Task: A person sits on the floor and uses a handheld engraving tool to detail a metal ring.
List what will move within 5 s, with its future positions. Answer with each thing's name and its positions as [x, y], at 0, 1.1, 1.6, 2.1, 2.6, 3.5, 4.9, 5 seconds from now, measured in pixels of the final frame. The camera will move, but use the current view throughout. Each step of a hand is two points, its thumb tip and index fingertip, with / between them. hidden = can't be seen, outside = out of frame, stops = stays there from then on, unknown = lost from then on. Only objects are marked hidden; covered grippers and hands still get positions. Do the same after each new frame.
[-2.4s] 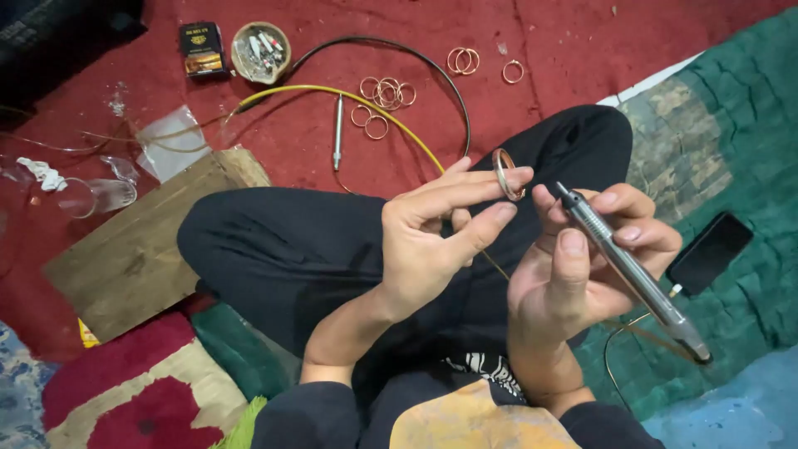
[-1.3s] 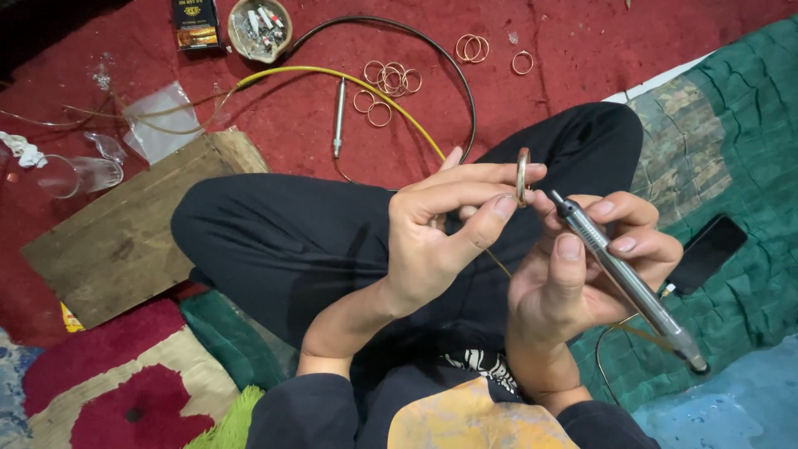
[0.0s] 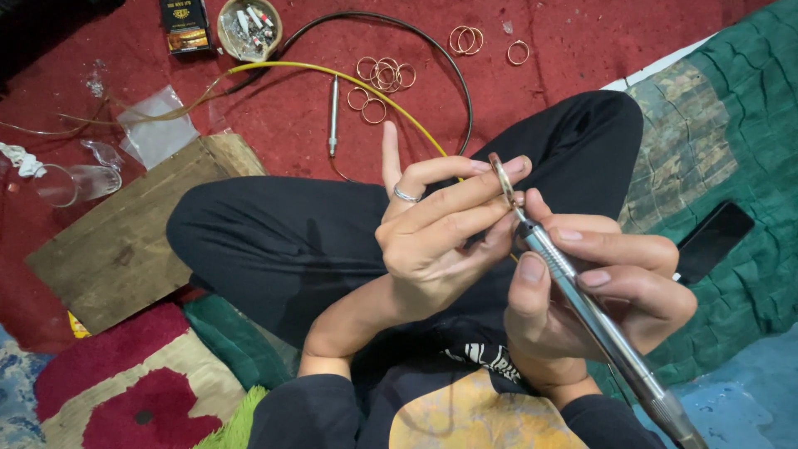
gold metal ring: [505, 183] [542, 199] [527, 203] [527, 204] [542, 204] [500, 187] stops
silver handheld engraving tool: [605, 332] [619, 214] [602, 212] [600, 211] [639, 205] [642, 306] [613, 319] [609, 318]
left hand: [513, 209]/[515, 215] [506, 202]/[527, 196] [513, 215]/[534, 205] [516, 218]/[543, 207] [528, 233]/[548, 212] [526, 216]/[522, 201] [522, 217]/[527, 200] [524, 215]/[529, 196]
right hand: [536, 259]/[605, 282] [555, 174]/[588, 168] [532, 183]/[564, 168] [538, 195]/[567, 169] [611, 180]/[642, 135] [578, 254]/[631, 269] [550, 268]/[604, 282] [545, 267]/[599, 283]

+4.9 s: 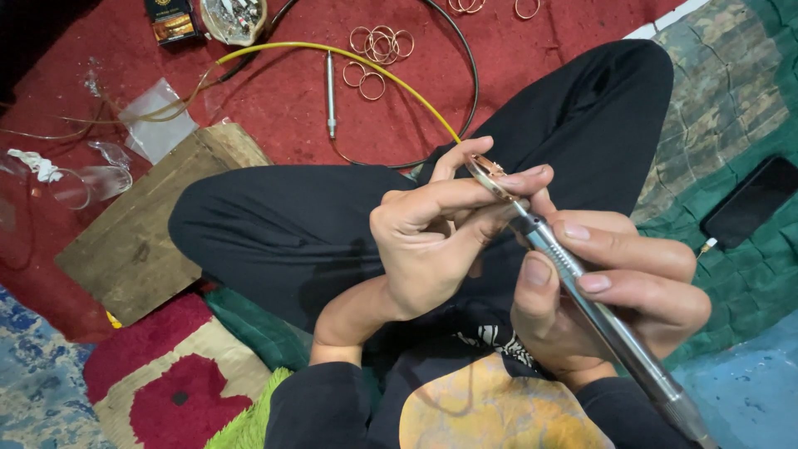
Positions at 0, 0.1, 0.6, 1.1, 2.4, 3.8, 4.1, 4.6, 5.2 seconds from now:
gold metal ring: [489, 178] [490, 177] [500, 171] [504, 164] [505, 164] [514, 160] [511, 159] [493, 169] [483, 175]
silver handheld engraving tool: [616, 328] [612, 326] [613, 325] [623, 321] [612, 317] [612, 318] [608, 314] [602, 313] [595, 315]
left hand: [516, 209]/[521, 190] [518, 207]/[523, 185] [516, 207]/[524, 183] [512, 204]/[522, 164] [518, 200]/[531, 169] [510, 195]/[528, 166] [517, 200]/[531, 169] [515, 201]/[520, 182] [511, 197]/[514, 186]
right hand: [544, 271]/[607, 284] [539, 269]/[602, 285] [538, 268]/[598, 284] [557, 262]/[617, 273] [546, 257]/[609, 275] [551, 260]/[608, 278] [542, 258]/[603, 277] [537, 258]/[602, 278] [529, 259]/[591, 280]

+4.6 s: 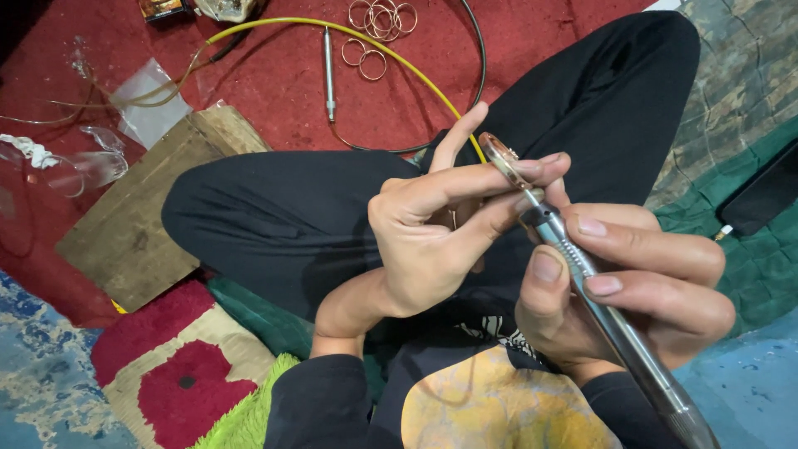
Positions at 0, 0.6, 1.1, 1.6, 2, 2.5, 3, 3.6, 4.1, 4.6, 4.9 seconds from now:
gold metal ring: [504, 161] [493, 168] [490, 174] [490, 175] [490, 173] [497, 167] [493, 169] [493, 169] [492, 168] [500, 163] [508, 158]
silver handheld engraving tool: [623, 327] [615, 329] [606, 326] [600, 325] [599, 325] [615, 324] [606, 323] [598, 318] [597, 318] [618, 320] [619, 320]
right hand: [551, 263]/[624, 286] [542, 265]/[611, 288] [539, 266]/[606, 289] [537, 263]/[600, 290] [534, 264]/[597, 289] [546, 266]/[619, 284] [543, 263]/[608, 284] [538, 260]/[594, 284] [537, 258]/[593, 281] [554, 262]/[618, 280] [559, 263]/[616, 280]

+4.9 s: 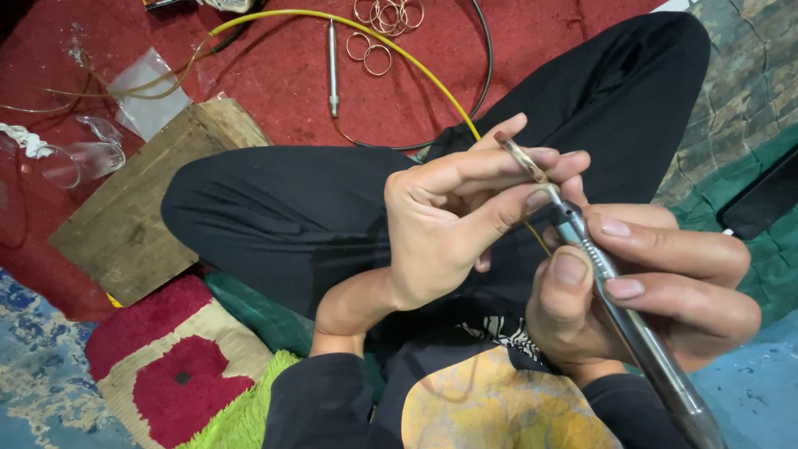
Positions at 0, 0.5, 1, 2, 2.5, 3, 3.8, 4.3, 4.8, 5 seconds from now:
silver handheld engraving tool: [636, 324] [614, 320] [615, 320] [623, 319] [634, 318] [624, 315] stops
right hand: [575, 265]/[632, 284] [557, 258]/[612, 279] [557, 256]/[617, 279] [565, 257]/[624, 281] [574, 259]/[633, 283] [565, 255]/[625, 280] [558, 255]/[623, 279] [561, 257]/[621, 281] [565, 257]/[623, 281] [565, 260]/[626, 285]

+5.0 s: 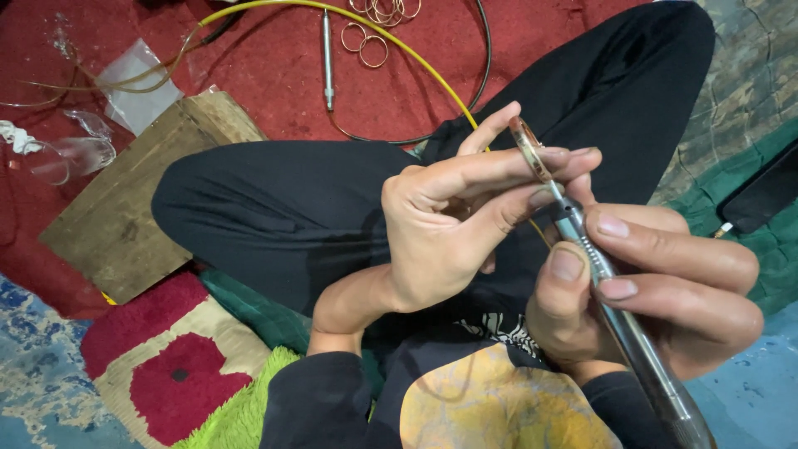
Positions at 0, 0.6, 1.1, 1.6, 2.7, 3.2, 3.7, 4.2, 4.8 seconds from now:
silver handheld engraving tool: [626, 319] [628, 320] [628, 319] [623, 317] [626, 319] [626, 319] [627, 316] [706, 262] [707, 292]
right hand: [571, 261]/[633, 287] [568, 260]/[631, 286] [570, 257]/[634, 287] [565, 257]/[629, 285] [572, 260]/[630, 288] [574, 259]/[631, 285] [577, 253]/[633, 279] [621, 246]/[701, 268] [636, 237]/[776, 272]

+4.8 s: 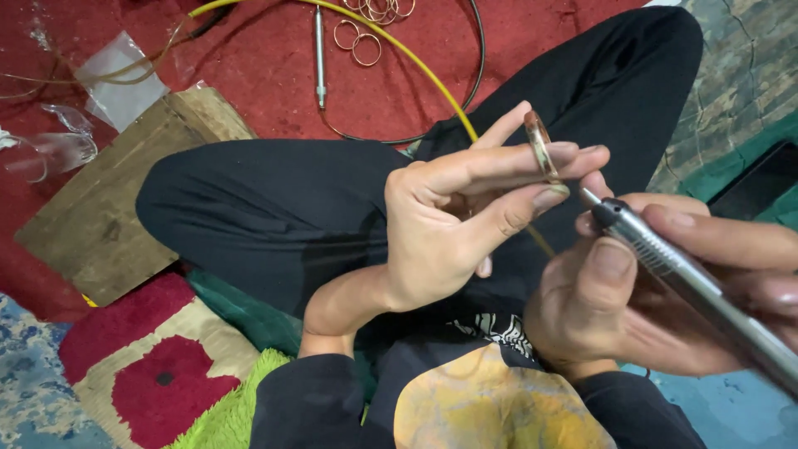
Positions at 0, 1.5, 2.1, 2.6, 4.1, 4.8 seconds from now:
gold metal ring: [540, 147] [528, 153] [523, 152] [522, 150] [542, 142] [541, 141]
silver handheld engraving tool: [704, 293] [663, 313] [658, 315] [656, 313] [678, 314] [682, 306]
left hand: [547, 195]/[568, 152] [550, 187]/[560, 156] [542, 184]/[552, 160] [543, 177]/[558, 152] [552, 180]/[567, 151] [552, 181]/[567, 148]
right hand: [634, 239]/[771, 274] [582, 243]/[707, 283] [572, 248]/[700, 280] [573, 240]/[695, 275] [590, 226]/[700, 274] [599, 224]/[703, 270]

